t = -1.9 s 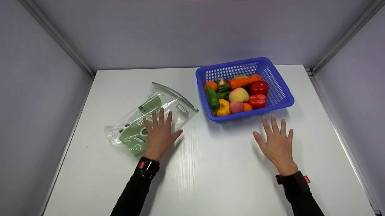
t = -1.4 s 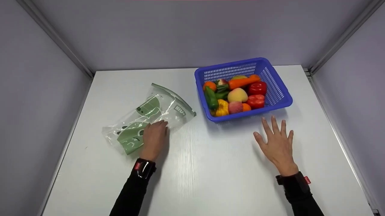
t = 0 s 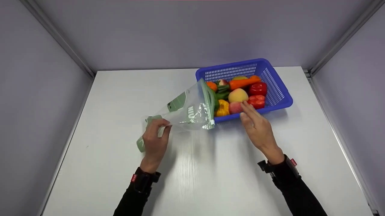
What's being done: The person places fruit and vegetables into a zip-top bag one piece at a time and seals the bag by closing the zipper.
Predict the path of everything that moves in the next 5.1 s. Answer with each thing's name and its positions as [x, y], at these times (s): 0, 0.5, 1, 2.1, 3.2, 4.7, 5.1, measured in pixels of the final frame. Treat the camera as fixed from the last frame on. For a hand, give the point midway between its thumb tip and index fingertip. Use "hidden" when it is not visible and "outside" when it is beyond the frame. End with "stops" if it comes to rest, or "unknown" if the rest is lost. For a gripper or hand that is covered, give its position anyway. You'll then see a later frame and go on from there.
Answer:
clear zip-top bag with green print: [180, 114] [182, 120] [184, 119] [190, 119] [190, 120] [187, 117] [183, 118]
left hand: [167, 123] [171, 128] [170, 131] [185, 108] [180, 110] [180, 118] [186, 116]
right hand: [241, 109] [219, 109] [215, 110] [209, 104] [216, 108] [229, 107] [221, 108]

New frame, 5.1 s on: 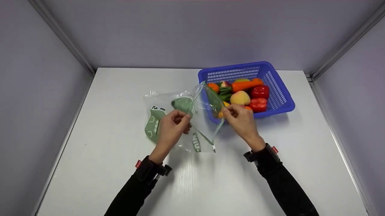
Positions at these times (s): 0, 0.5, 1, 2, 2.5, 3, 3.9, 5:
clear zip-top bag with green print: [185, 119] [179, 118] [176, 119] [177, 117] [181, 117] [191, 120] [181, 127] [181, 129]
long green pepper: [214, 99] [214, 99] [214, 97] [228, 94] [236, 101] [226, 109] hidden hidden
left hand: [188, 118] [185, 117] [183, 118] [187, 117] [188, 114] [200, 113] [193, 115] [194, 117]
right hand: [224, 110] [226, 99] [216, 101] [233, 96] [245, 103] [232, 107] [233, 104] [233, 103]

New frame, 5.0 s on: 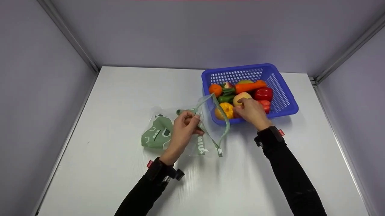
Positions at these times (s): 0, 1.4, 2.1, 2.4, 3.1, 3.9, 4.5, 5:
pink-red apple: [238, 112] [244, 107] [223, 121] [221, 124] [205, 132] [187, 142] stops
left hand: [198, 117] [199, 116] [199, 115] [199, 116] [194, 118] [191, 118] stops
right hand: [236, 105] [241, 104] [221, 121] [217, 124] [228, 113] [224, 107] [221, 110] [219, 108]

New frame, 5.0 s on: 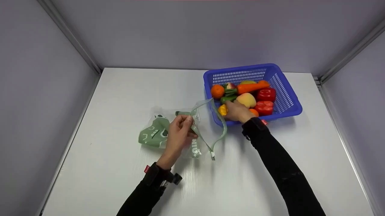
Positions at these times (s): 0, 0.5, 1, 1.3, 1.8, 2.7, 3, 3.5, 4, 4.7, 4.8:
clear zip-top bag with green print: [182, 130] [181, 131] [182, 130] [181, 130] [183, 130] [183, 130] [185, 130] [185, 128] [186, 117] [196, 130] [196, 130]
small yellow pumpkin: [224, 110] [228, 103] [231, 102] [229, 111] [217, 124] [203, 134] [198, 136] [195, 133] [184, 132] [194, 143] [194, 143]
left hand: [191, 119] [191, 119] [192, 119] [192, 119] [196, 116] [196, 117] [195, 116] [187, 113] [171, 107] [198, 123] [197, 123]
right hand: [221, 109] [226, 103] [228, 99] [227, 111] [215, 126] [211, 128] [228, 125] [220, 122] [215, 100] [242, 107] [246, 106]

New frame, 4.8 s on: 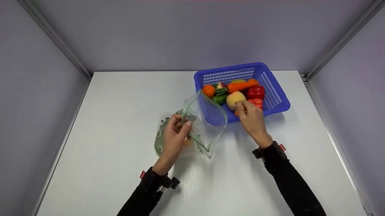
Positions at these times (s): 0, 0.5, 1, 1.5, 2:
right hand: [236, 104] [238, 96] [231, 97] stops

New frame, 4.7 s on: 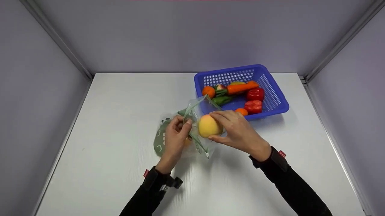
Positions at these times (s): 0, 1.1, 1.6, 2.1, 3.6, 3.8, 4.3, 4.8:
pale yellow peach: [210, 126] [199, 145] [197, 137] [201, 144] stops
small orange: [241, 112] [241, 112] hidden hidden [238, 114] [238, 113] [240, 106] [243, 103]
left hand: [189, 122] [189, 123] [182, 114] [189, 122] stops
right hand: [209, 127] [222, 122] [220, 111] [234, 111] [235, 110] [234, 111] [235, 107] [240, 104]

